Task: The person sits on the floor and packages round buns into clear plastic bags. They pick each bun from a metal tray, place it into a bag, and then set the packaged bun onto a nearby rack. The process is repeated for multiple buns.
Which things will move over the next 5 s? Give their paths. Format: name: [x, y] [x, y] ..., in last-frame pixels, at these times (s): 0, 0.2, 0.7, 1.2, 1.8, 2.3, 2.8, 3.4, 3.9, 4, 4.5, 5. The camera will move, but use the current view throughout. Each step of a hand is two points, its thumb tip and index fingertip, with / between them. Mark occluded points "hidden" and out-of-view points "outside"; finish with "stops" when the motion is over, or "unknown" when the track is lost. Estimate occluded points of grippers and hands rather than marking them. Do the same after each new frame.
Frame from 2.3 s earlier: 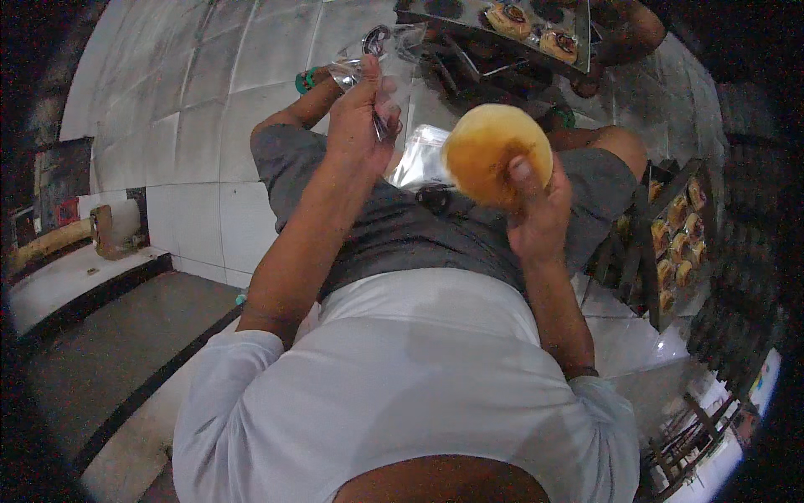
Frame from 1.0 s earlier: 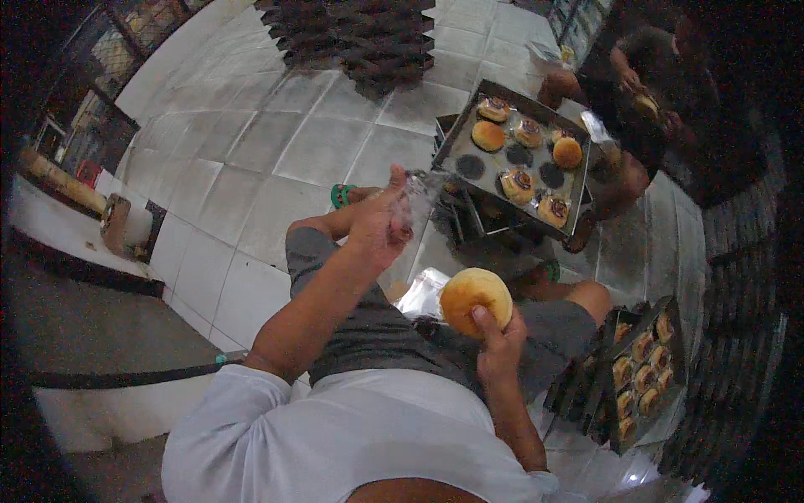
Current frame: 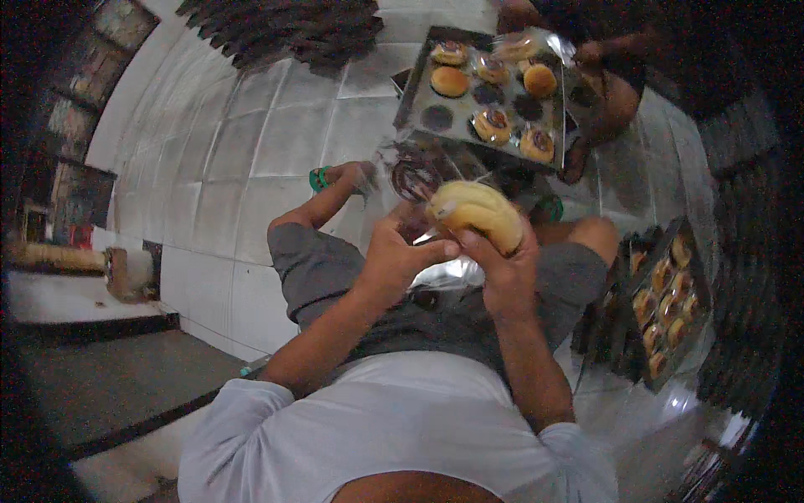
round golden bun: [476, 216] [399, 228] [417, 231] [455, 224] [455, 235] [456, 221] [515, 293] [546, 267] [499, 330] [498, 323] [477, 85] [428, 119]
clear printed plastic bag: [425, 179] [388, 167] [418, 222] [442, 233] [454, 238] [456, 221] [517, 289] [546, 267] [500, 327] [498, 323] [477, 85] [428, 119]
left hand: [430, 216]/[427, 188] [361, 205]/[412, 188] [420, 255]/[441, 253] [389, 208]/[438, 224] [384, 201]/[479, 208] [394, 198]/[481, 206] [510, 252]/[507, 254] [535, 231]/[528, 236] [474, 327]/[465, 322] [476, 322]/[468, 316] [421, 279]/[429, 261] [430, 302]/[418, 290]
right hand: [479, 233]/[479, 201] [410, 267]/[420, 217] [441, 230]/[451, 214] [453, 260]/[459, 244] [467, 293]/[475, 270] [461, 438]/[451, 416] [580, 292]/[580, 285] [606, 281]/[597, 288] [540, 349]/[545, 345] [552, 343]/[560, 334] [486, 108]/[487, 82] [448, 282]/[451, 268]

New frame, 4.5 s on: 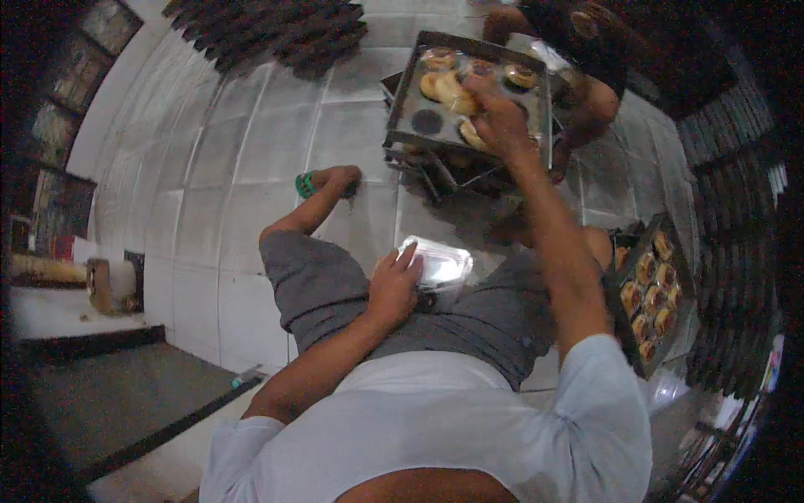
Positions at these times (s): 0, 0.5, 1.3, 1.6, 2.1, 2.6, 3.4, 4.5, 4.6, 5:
round golden bun: [455, 92] [406, 126] [406, 126] [406, 126] [406, 126] [406, 126] [507, 163] [649, 246] stops
round golden bun: [431, 86] [430, 88] [428, 92] [390, 112] [431, 219] [350, 233] [384, 242] [449, 256] [449, 259] [451, 249]
clear printed plastic bag: [455, 92] [406, 126] [406, 126] [406, 126] [406, 126] [406, 126] [507, 163] [649, 246] stops
clear printed plastic bag: hidden [414, 265] [360, 190] [333, 183] [386, 177] [344, 205] [397, 216] [452, 235] [445, 245] [447, 262]
metal baking tray: [475, 98] [475, 98] [475, 98] [475, 98] [475, 98] [475, 98] [559, 135] [660, 285] stops
left hand: [409, 285]/[415, 266] [422, 306]/[410, 296] [350, 185]/[354, 197] [331, 191]/[343, 195] [385, 204]/[402, 194] [343, 230]/[362, 227] [352, 231]/[377, 227] [420, 244]/[433, 239] [416, 250]/[422, 237] [435, 264]/[419, 213]
right hand: [466, 114]/[468, 89] [437, 285]/[438, 271] [430, 88]/[434, 77] [402, 119]/[413, 101] [443, 218]/[451, 202] [392, 228]/[393, 217] [596, 232]/[580, 224] [454, 255]/[460, 243] [456, 254]/[459, 242] [465, 243]/[470, 238]

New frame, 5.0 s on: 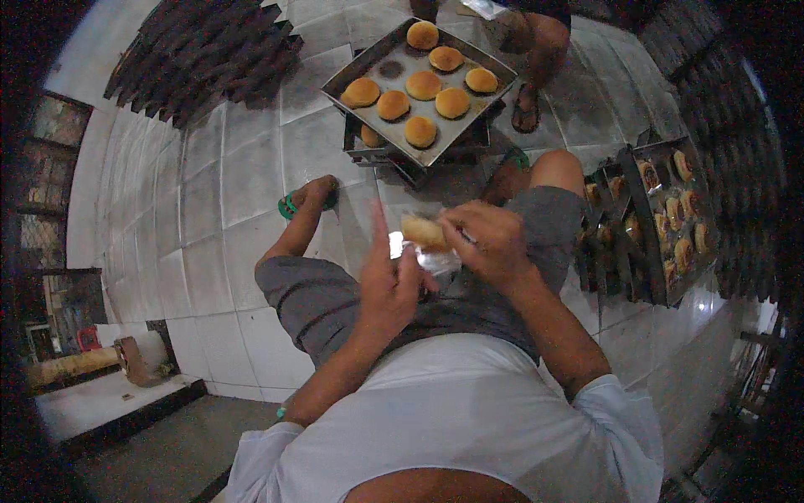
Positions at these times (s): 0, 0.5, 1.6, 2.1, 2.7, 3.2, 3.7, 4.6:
round golden bun: [426, 233] [440, 209] [531, 254] [502, 273] [504, 285] [528, 265] [678, 161] hidden
clear printed plastic bag: [430, 245] [434, 222] [525, 251] [503, 263] [504, 285] [523, 265] [678, 161] hidden
left hand: [416, 251]/[388, 204] [407, 202]/[446, 189] [432, 235]/[499, 238] [481, 224]/[479, 229] [473, 292]/[462, 296] [418, 261]/[415, 250] [391, 274]/[397, 258] [326, 205]/[329, 206]
right hand: [444, 221]/[449, 214] [426, 241]/[430, 190] [534, 290]/[540, 245] [536, 230]/[535, 236] [536, 299]/[538, 296] [537, 269]/[536, 240] [645, 141]/[656, 132] [398, 176]/[405, 175]

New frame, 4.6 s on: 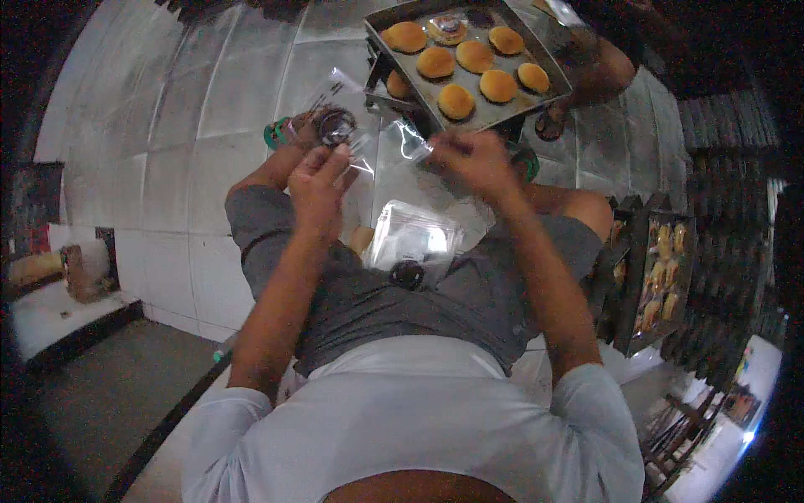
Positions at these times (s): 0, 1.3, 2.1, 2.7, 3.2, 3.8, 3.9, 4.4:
round golden bun: [456, 102] [405, 210] [431, 215] [454, 199] [534, 291] [512, 241] [518, 233] [488, 289]
clear printed plastic bag: [352, 123] [386, 156] [413, 240] [444, 209] [526, 282] [507, 235] [512, 230] [487, 290]
left hand: [343, 151]/[345, 152] [385, 222]/[386, 178] [383, 213]/[427, 223] [411, 192]/[489, 206] [528, 265]/[516, 240] [526, 210]/[514, 211] [529, 218]/[517, 218] [479, 294]/[473, 283]
right hand: [436, 147]/[440, 147] [424, 268]/[440, 218] [446, 267]/[456, 256] [417, 330]/[438, 323] [549, 316]/[558, 286] [588, 250]/[582, 252] [579, 270]/[575, 273] [554, 310]/[563, 300]

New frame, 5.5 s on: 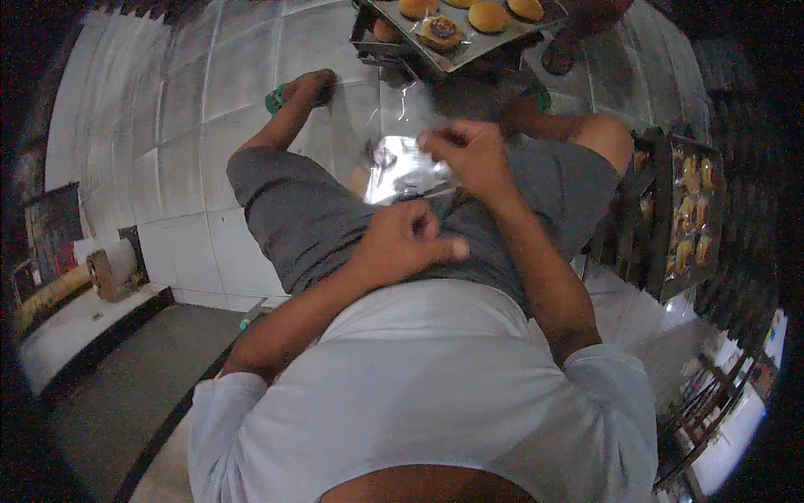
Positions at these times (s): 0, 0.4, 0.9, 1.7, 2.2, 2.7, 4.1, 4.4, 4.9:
round golden bun: [487, 16] [487, 16] [491, 45] [431, 124] [427, 85] [366, 140] [425, 122] [526, 214] [509, 198]
clear printed plastic bag: [400, 141] [350, 121] [370, 108] [351, 112] [350, 71] [357, 109] [425, 136] [515, 224] [506, 191]
left hand: [454, 252]/[431, 237] [341, 118]/[338, 119] [358, 93]/[363, 107] [311, 105]/[333, 120] [329, 108]/[355, 98] [333, 138]/[368, 120] [360, 91]/[434, 95] [429, 120]/[561, 167] [522, 145]/[516, 147]
right hand: [422, 150]/[425, 149] [446, 23]/[452, 26] [482, 42]/[489, 32] [432, 100]/[419, 105] [414, 111]/[417, 87] [374, 193]/[370, 139] [416, 239]/[436, 238] [555, 230]/[586, 170] [571, 175]/[562, 180]

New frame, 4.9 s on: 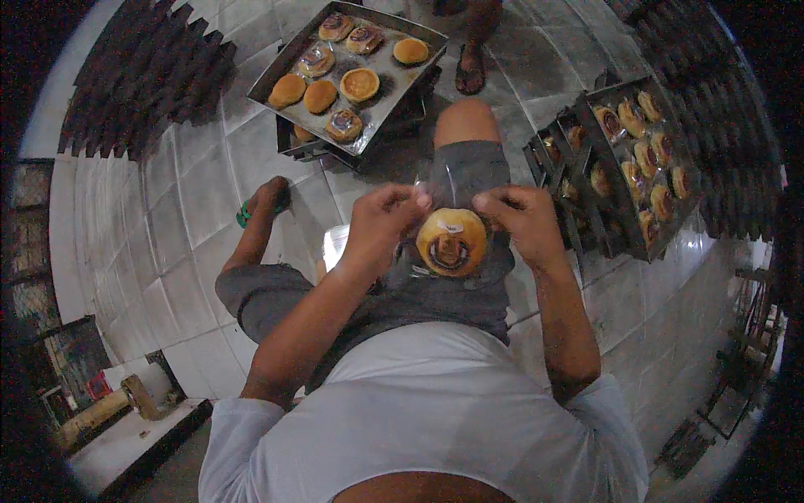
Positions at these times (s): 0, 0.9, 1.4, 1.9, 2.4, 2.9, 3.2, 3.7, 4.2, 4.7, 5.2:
round golden bun: [452, 241] [462, 231] [417, 28] [402, 56] stops
round golden bun: [359, 83] [359, 83] [359, 83] [359, 83] [359, 83] [359, 83] [364, 82] [338, 173] [332, 203] [365, 249] [328, 181]
clear printed plastic bag: [452, 234] [462, 231] [414, 26] [402, 56] stops
clear printed plastic bag: hidden hidden hidden [364, 246] [362, 250] [320, 201] [277, 209] [258, 191] [258, 202] [283, 204] [278, 171]
left hand: [427, 198]/[428, 201] [433, 249]/[427, 249] [359, 263]/[355, 240] [360, 274]/[359, 262] [359, 275]/[353, 259] [306, 212]/[322, 209] [278, 217]/[283, 214] [246, 197]/[260, 195] [245, 223]/[268, 206] [240, 215]/[275, 215] [305, 221]/[275, 202]
right hand: [483, 203]/[481, 209] [519, 227]/[525, 217] [408, 37]/[407, 9] [360, 239]/[360, 205] [379, 273]/[376, 248] [346, 199]/[347, 197] [363, 100]/[358, 77] [338, 160]/[338, 158] [321, 211]/[338, 174] [337, 288]/[357, 228] [335, 201]/[331, 182]

